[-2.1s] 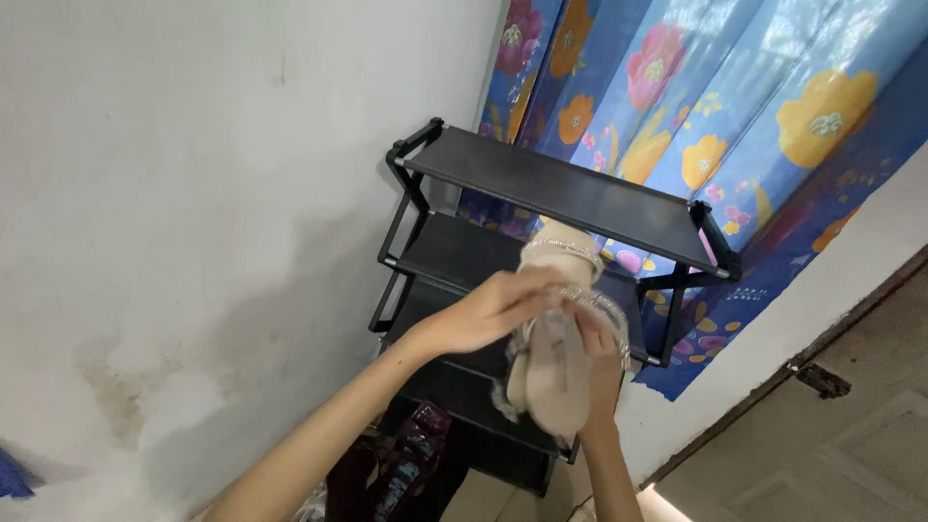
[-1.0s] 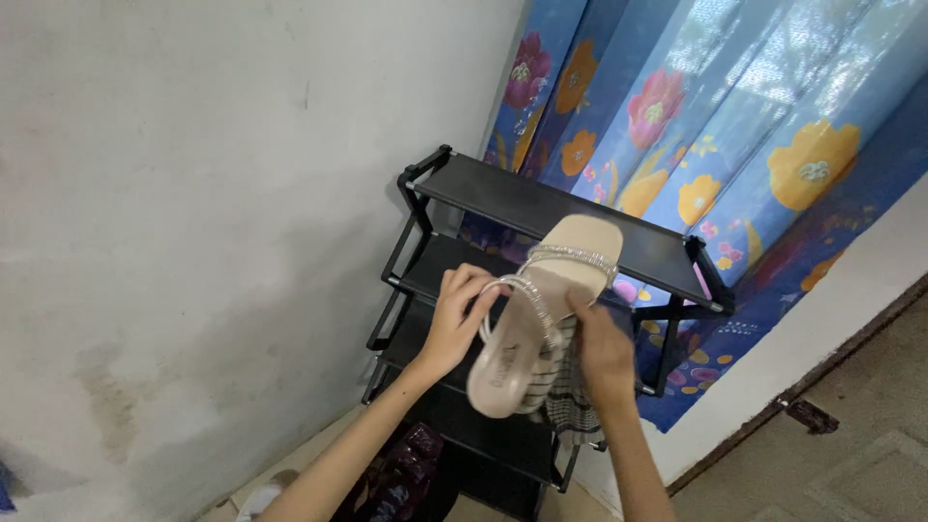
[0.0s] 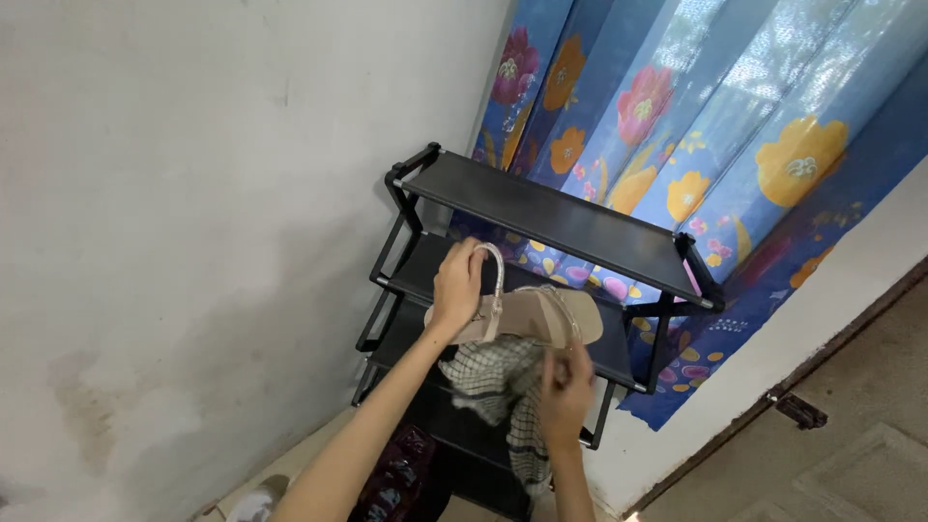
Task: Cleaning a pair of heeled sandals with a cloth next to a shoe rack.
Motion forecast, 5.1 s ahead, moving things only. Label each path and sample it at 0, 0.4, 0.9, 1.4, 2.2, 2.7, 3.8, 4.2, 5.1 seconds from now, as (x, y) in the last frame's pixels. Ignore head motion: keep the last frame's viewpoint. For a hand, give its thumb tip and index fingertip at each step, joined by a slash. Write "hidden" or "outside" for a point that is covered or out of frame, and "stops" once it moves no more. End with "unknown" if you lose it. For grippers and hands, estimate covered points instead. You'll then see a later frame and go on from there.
beige heeled sandal: (519, 315) (507, 329) (496, 310) (509, 308) (516, 308) (520, 309) (515, 310) (497, 309) (515, 304)
checkered cloth: (503, 386) (572, 381) (531, 356) (515, 378) (580, 358) (503, 369) (578, 349) (542, 344) (536, 359)
left hand: (479, 249)/(480, 253) (453, 256)/(456, 260) (446, 262)/(452, 267) (483, 285)/(470, 269) (496, 311)/(481, 268) stops
right hand: (544, 357)/(564, 332) (629, 321)/(649, 319) (580, 303)/(587, 295) (535, 341)/(537, 318) (624, 336)/(640, 313) (529, 373)/(534, 358) (620, 308)/(636, 284) (596, 290)/(607, 285) (578, 341)/(582, 318)

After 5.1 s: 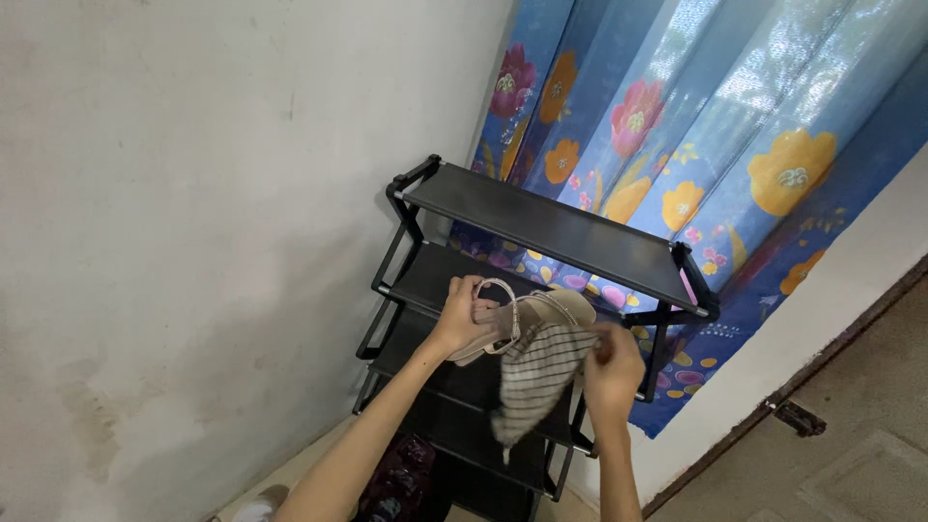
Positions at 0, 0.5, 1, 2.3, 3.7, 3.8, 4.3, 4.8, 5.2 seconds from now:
checkered cloth: (541, 373) (570, 340) (550, 357) (552, 341) (532, 367) (530, 371) (528, 369) (537, 376) (615, 371)
right hand: (582, 355)/(586, 331) (624, 342)/(634, 327) (584, 366)/(582, 338) (508, 368)/(544, 353) (531, 361)/(537, 334) (526, 356)/(545, 329) (528, 360)/(536, 338) (547, 363)/(545, 343) (629, 366)/(626, 351)

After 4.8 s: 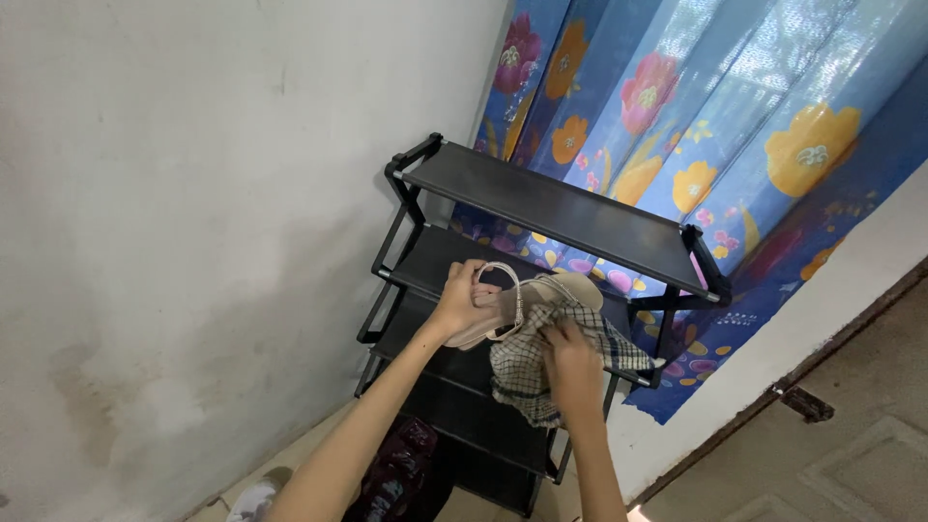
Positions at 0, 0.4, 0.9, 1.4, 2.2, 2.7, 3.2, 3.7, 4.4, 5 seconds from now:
checkered cloth: (539, 360) (619, 355) (533, 351) (514, 361) (514, 361) (514, 354) (533, 344) (519, 375) (547, 322) (555, 322)
left hand: (500, 313)/(488, 265) (500, 309)/(486, 263) (499, 309)/(487, 264) (498, 312)/(489, 267) (499, 311)/(487, 266) (496, 313)/(486, 266) (496, 313)/(487, 267) (497, 313)/(486, 265) (503, 314)/(487, 284) (468, 287)/(468, 274)
right hand: (549, 346)/(548, 326) (634, 350)/(631, 334) (567, 331)/(586, 321) (521, 355)/(522, 320) (532, 349)/(524, 322) (496, 362)/(508, 332) (521, 363)/(515, 344) (539, 380)/(532, 327) (531, 350)/(521, 311) (541, 341)/(535, 304)

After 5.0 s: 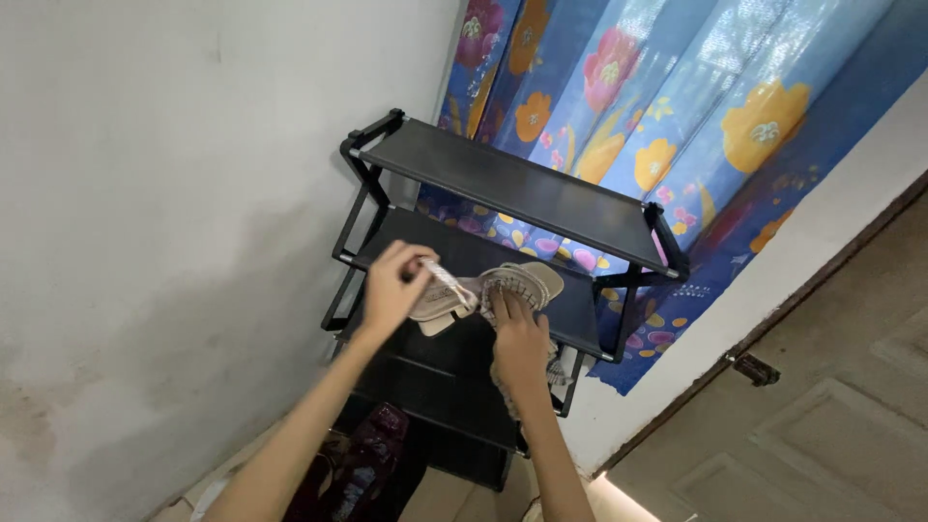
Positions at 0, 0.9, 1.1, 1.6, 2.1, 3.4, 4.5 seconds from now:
beige heeled sandal: (481, 293) (488, 310) (480, 321) (481, 325) (483, 325) (507, 282) (503, 296)
checkered cloth: (519, 304) (520, 380) (511, 399) (504, 402) (507, 374) (515, 355) (500, 371)
black folding shoe rack: (471, 277) (482, 295) (481, 307) (466, 300) stops
left hand: (431, 272)/(430, 258) (330, 334)/(330, 306) (317, 345)/(318, 314) (340, 381)/(320, 331) (467, 372)/(459, 300) (473, 326)/(476, 278) (469, 315)/(480, 292)
right hand: (505, 324)/(499, 288) (514, 338)/(511, 318) (510, 353)/(505, 328) (505, 359)/(503, 328) (510, 361)/(501, 328) (531, 337)/(516, 291) (523, 343)/(516, 304)

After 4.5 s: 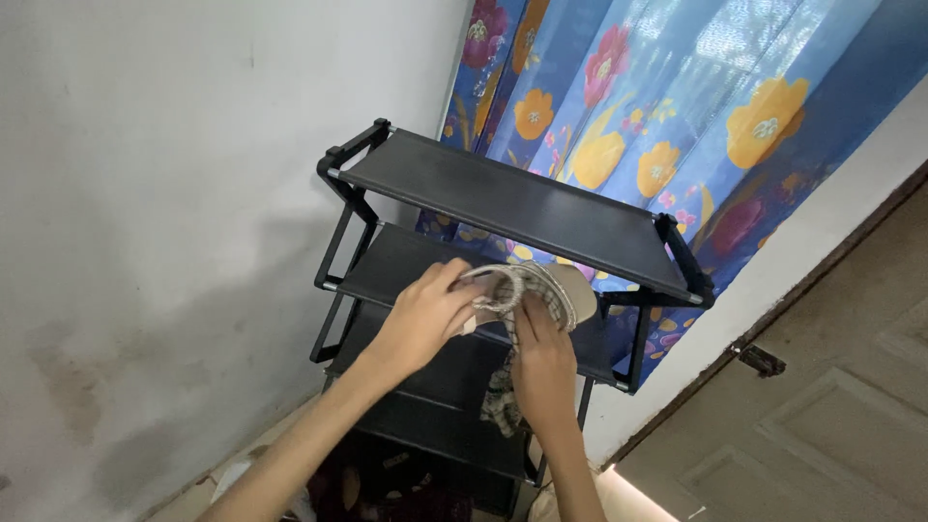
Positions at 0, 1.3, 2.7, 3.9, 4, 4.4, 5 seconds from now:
beige heeled sandal: (510, 294) (481, 307) stops
checkered cloth: (508, 370) (456, 369) (476, 377) (487, 370) (498, 319) (495, 376) (477, 377)
left hand: (477, 314)/(487, 290) (448, 324)/(447, 309) (458, 354)/(455, 309) (459, 352)/(455, 307) (462, 351)/(455, 307) (459, 350)/(454, 313) (462, 348)/(452, 314)
right hand: (531, 342)/(523, 303) (490, 357)/(475, 316) (494, 360)/(473, 322) (491, 344)/(478, 315) (495, 347)/(485, 312) (493, 346)/(475, 317) (498, 352)/(483, 316)

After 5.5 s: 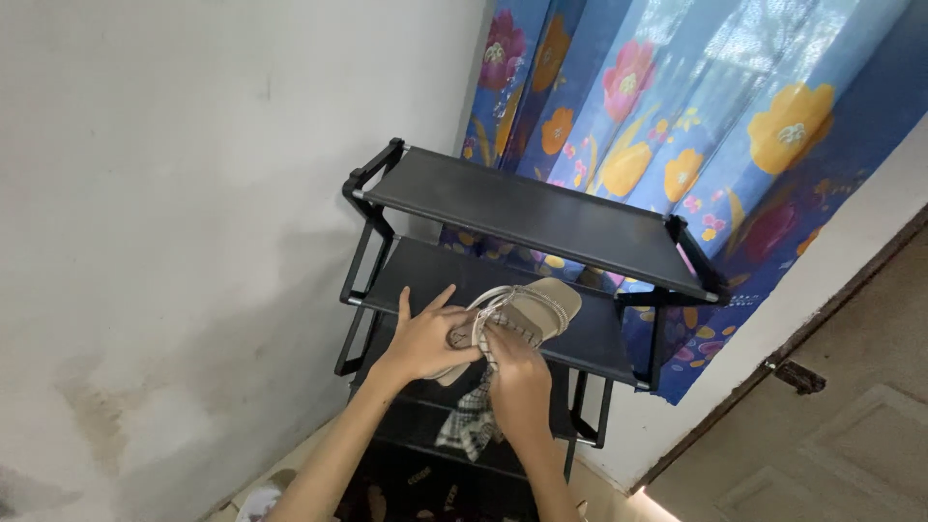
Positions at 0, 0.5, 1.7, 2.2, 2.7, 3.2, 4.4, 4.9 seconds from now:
checkered cloth: (478, 391) (474, 390) (521, 320) (524, 352) (533, 330) (487, 381) (517, 343) (501, 356)
right hand: (514, 355)/(500, 323) (518, 363)/(505, 326) (553, 328)/(538, 283) (530, 379)/(529, 313) (554, 327)/(561, 289) (520, 362)/(503, 334) (534, 356)/(517, 326) (516, 360)/(507, 331)

